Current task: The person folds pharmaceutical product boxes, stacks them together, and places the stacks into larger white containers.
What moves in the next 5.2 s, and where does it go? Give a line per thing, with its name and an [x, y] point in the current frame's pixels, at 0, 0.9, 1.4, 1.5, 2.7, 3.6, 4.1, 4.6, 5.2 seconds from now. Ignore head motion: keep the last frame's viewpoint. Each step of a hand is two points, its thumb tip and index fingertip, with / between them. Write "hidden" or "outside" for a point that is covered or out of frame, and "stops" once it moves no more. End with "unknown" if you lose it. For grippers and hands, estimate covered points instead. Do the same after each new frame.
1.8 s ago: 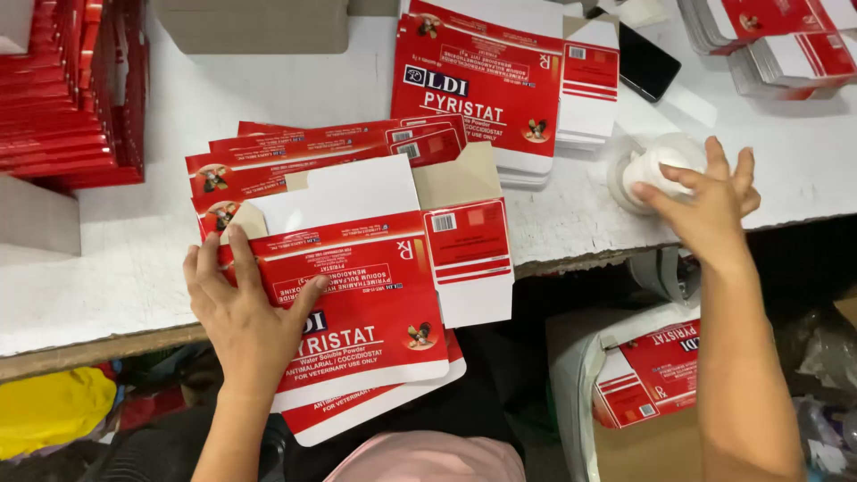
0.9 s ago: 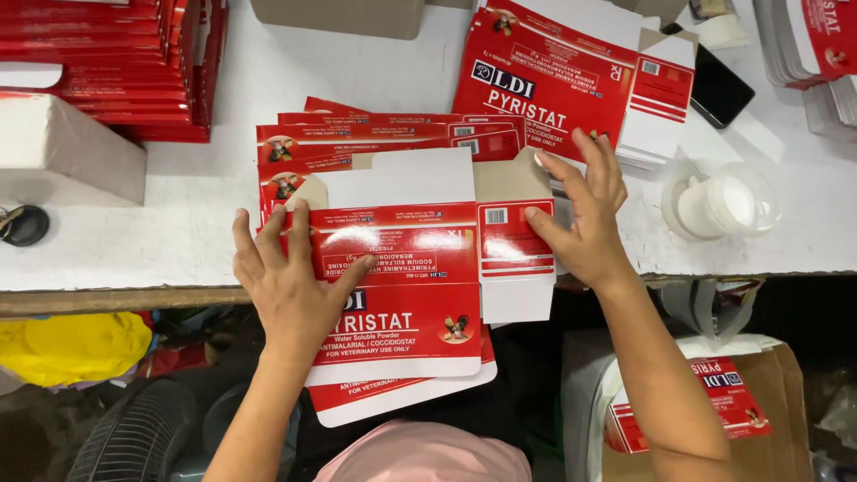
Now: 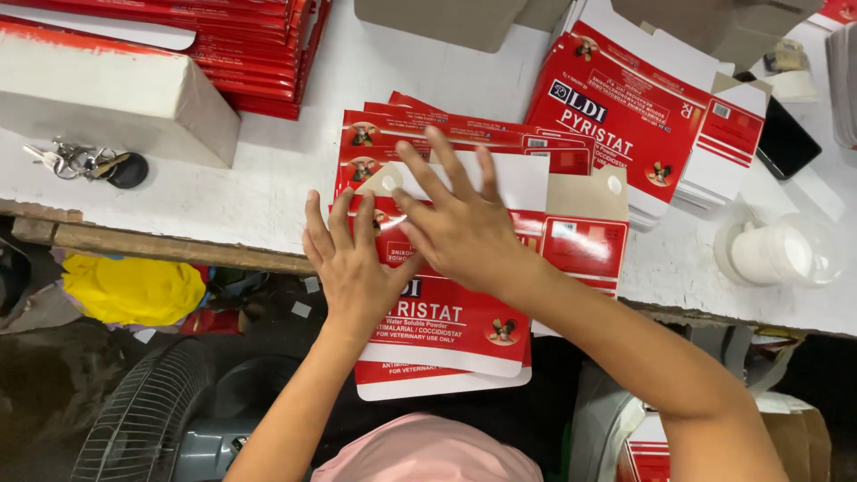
red Pyristat carton: [471, 265] [526, 300] [454, 274] [465, 267] [453, 283] [461, 290] hidden hidden hidden
red Pyristat carton: [637, 115] [637, 115] [637, 115] [637, 115] [637, 115] [676, 115] [445, 264] [436, 271] [459, 301]
left hand: [424, 256]/[368, 199] [445, 217]/[455, 192] [424, 229]/[388, 175] [451, 254]/[393, 182] [450, 255]/[423, 191] [483, 274]/[484, 239] [388, 262]/[426, 225] [313, 239]/[347, 225] [355, 227]/[364, 214]
right hand: [405, 228]/[396, 189] [666, 222]/[763, 186] [512, 175]/[497, 127] [509, 183]/[494, 131] [562, 216]/[617, 178] [783, 117]/[839, 97] [637, 234]/[740, 174] [598, 248]/[658, 189] [611, 238]/[652, 189]

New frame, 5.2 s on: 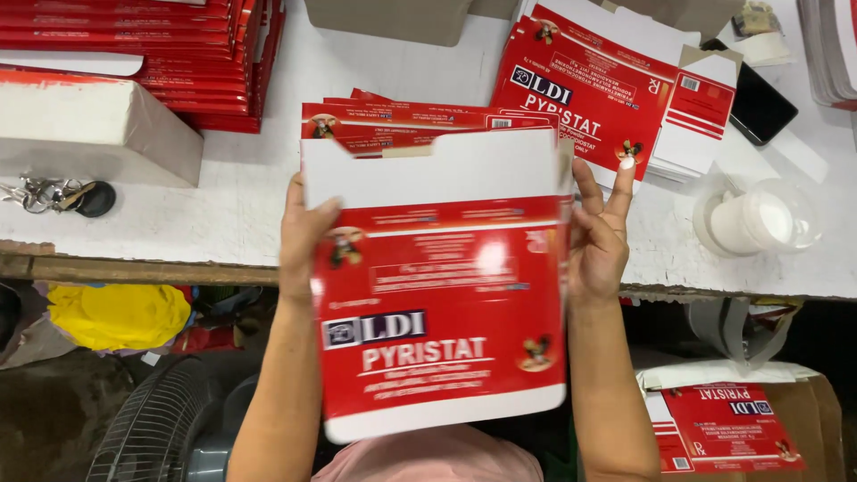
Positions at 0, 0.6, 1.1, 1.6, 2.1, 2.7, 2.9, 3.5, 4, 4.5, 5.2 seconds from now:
red Pyristat carton: [442, 284] [432, 260] [461, 255] [465, 251] [463, 250] [450, 253] [447, 254] [434, 261] [417, 255] [467, 286] [428, 263]
left hand: [330, 216]/[338, 202] [342, 219]/[318, 163] [417, 263]/[339, 190] [417, 261]/[344, 188] [417, 259]/[346, 189] [420, 251]/[349, 189] [420, 252]/[348, 190] [411, 255]/[338, 192] [366, 227]/[322, 196] [394, 214]/[400, 197] [424, 249]/[355, 186]
right hand: [586, 209]/[623, 158] [560, 225]/[590, 165] [750, 224]/[852, 129] [728, 224]/[770, 212] [748, 242]/[780, 217] [563, 222]/[580, 171] [565, 220]/[576, 178] [381, 214]/[358, 182] [519, 195]/[564, 136] [605, 200]/[666, 152] [481, 218]/[467, 173]

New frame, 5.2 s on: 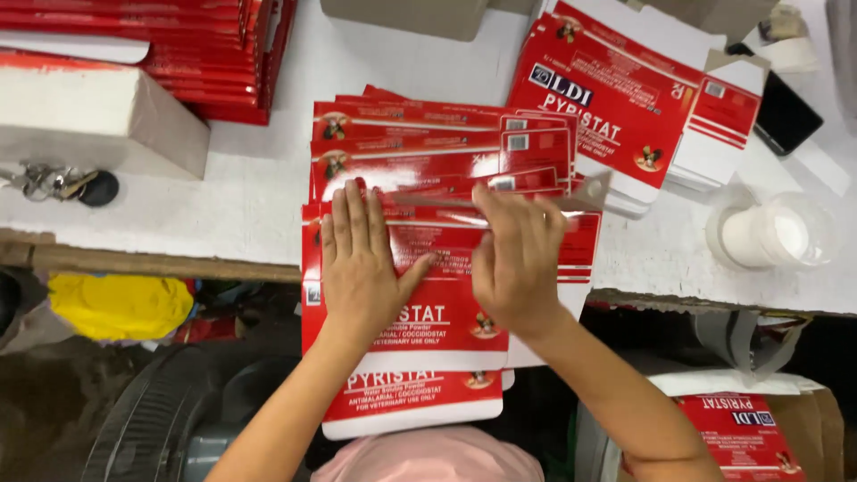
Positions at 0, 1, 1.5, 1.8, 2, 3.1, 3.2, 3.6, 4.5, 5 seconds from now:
red Pyristat carton: [442, 278] [429, 297] [441, 275] [447, 281] [440, 277] hidden hidden hidden hidden hidden
red Pyristat carton: [627, 100] [627, 100] [627, 107] [669, 84] [670, 75] [436, 284] [443, 287] [444, 286] [443, 291] [511, 314]
left hand: [434, 257]/[367, 190] [411, 256]/[366, 192] [469, 275]/[464, 228] [473, 275]/[469, 227] [440, 252]/[446, 212] [363, 252]/[334, 212] [386, 260]/[349, 215] [408, 275]/[350, 219] [396, 274]/[332, 240] [402, 262]/[411, 226]
right hand: [495, 231]/[485, 186] [543, 207]/[580, 167] [697, 114]/[805, 85] [735, 111]/[813, 72] [731, 215]/outside [566, 252]/[606, 186] [565, 249]/[612, 188] [568, 243]/[596, 205] [503, 244]/[517, 189] [627, 242]/[704, 182]

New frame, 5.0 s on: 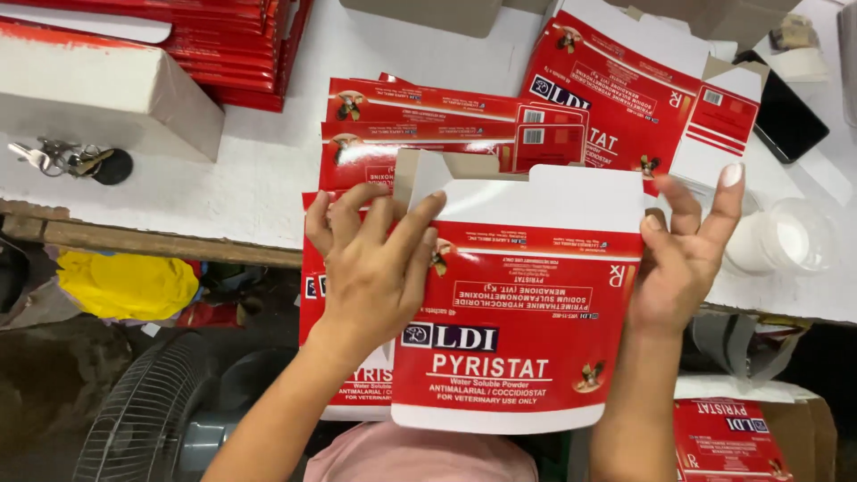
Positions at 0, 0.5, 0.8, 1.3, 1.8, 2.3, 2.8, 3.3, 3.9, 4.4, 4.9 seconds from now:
red Pyristat carton: [522, 297] [441, 290] [438, 288] [454, 294] [432, 283] [460, 275] [459, 268] hidden hidden hidden hidden
red Pyristat carton: [632, 102] [632, 102] [632, 102] [632, 102] [632, 102] [634, 109] [707, 86] [437, 276] [456, 284] [439, 309] [418, 303]
left hand: [422, 239]/[431, 204] [359, 231]/[346, 206] [430, 266]/[363, 195] [439, 274]/[358, 194] [419, 238]/[381, 184] [491, 273]/[504, 235] [481, 259]/[490, 227] [297, 196]/[334, 198] [378, 193]/[384, 179] [319, 183]/[347, 176] [291, 271]/[336, 229]
right hand: [639, 227]/[715, 171] [502, 195]/[488, 149] [488, 241]/[483, 200] [647, 227]/[672, 192] [563, 209]/[596, 172] [708, 118]/[811, 95] [834, 153]/outside [599, 229]/[670, 174] [665, 235]/[664, 176] [610, 223]/[652, 181] [590, 223]/[643, 185]

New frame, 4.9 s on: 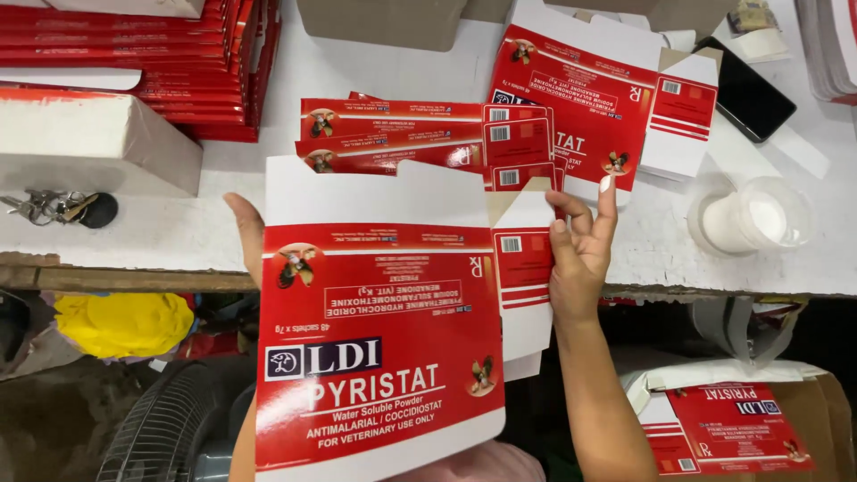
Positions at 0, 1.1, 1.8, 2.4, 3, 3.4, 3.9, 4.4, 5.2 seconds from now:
red Pyristat carton: [399, 315] [382, 269] [413, 354] [424, 331] [454, 294] [469, 296] [471, 297] [472, 290] [454, 292]
left hand: [273, 295]/[315, 249] [283, 279]/[319, 246] [252, 285]/[309, 277] [325, 283]/[301, 232] [410, 298]/[343, 228] [423, 307]/[350, 233] [425, 306]/[365, 234] [421, 299]/[364, 229] [418, 296]/[350, 230]
right hand: [555, 221]/[604, 179] [521, 229]/[578, 182] [567, 229]/[565, 198] [541, 275]/[560, 205] [556, 258]/[636, 205] [737, 235]/[797, 208] [737, 246]/[774, 224] [702, 259]/[731, 219] [474, 263]/[470, 215]

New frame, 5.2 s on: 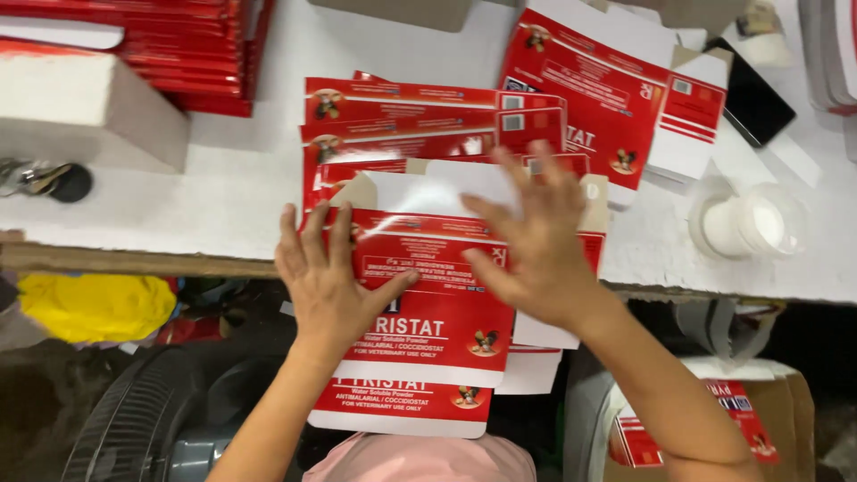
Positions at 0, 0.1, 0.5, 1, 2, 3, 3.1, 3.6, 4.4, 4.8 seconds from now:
red Pyristat carton: [453, 274] [451, 274] [443, 274] [462, 321] [440, 287] [437, 291] [436, 285] [438, 278] hidden hidden
red Pyristat carton: [603, 96] [603, 96] [603, 96] [603, 96] [603, 96] [603, 96] [603, 96] [622, 93] [410, 316] [441, 339]
left hand: [414, 277]/[347, 204] [409, 278]/[346, 207] [411, 279]/[338, 217] [365, 258]/[373, 207] [417, 270]/[357, 192] [426, 267]/[391, 194] [421, 264]/[446, 226] [442, 274]/[464, 240] [258, 248]/[307, 245] [307, 230]/[343, 234]
right hand: [474, 246]/[474, 196] [417, 253]/[401, 206] [457, 238]/[456, 192] [610, 227]/[690, 154] [484, 289]/[474, 247] [551, 207]/[604, 158] [615, 151]/[697, 92] [736, 91]/[798, 45] [577, 243]/[639, 176] [604, 238]/[620, 177]

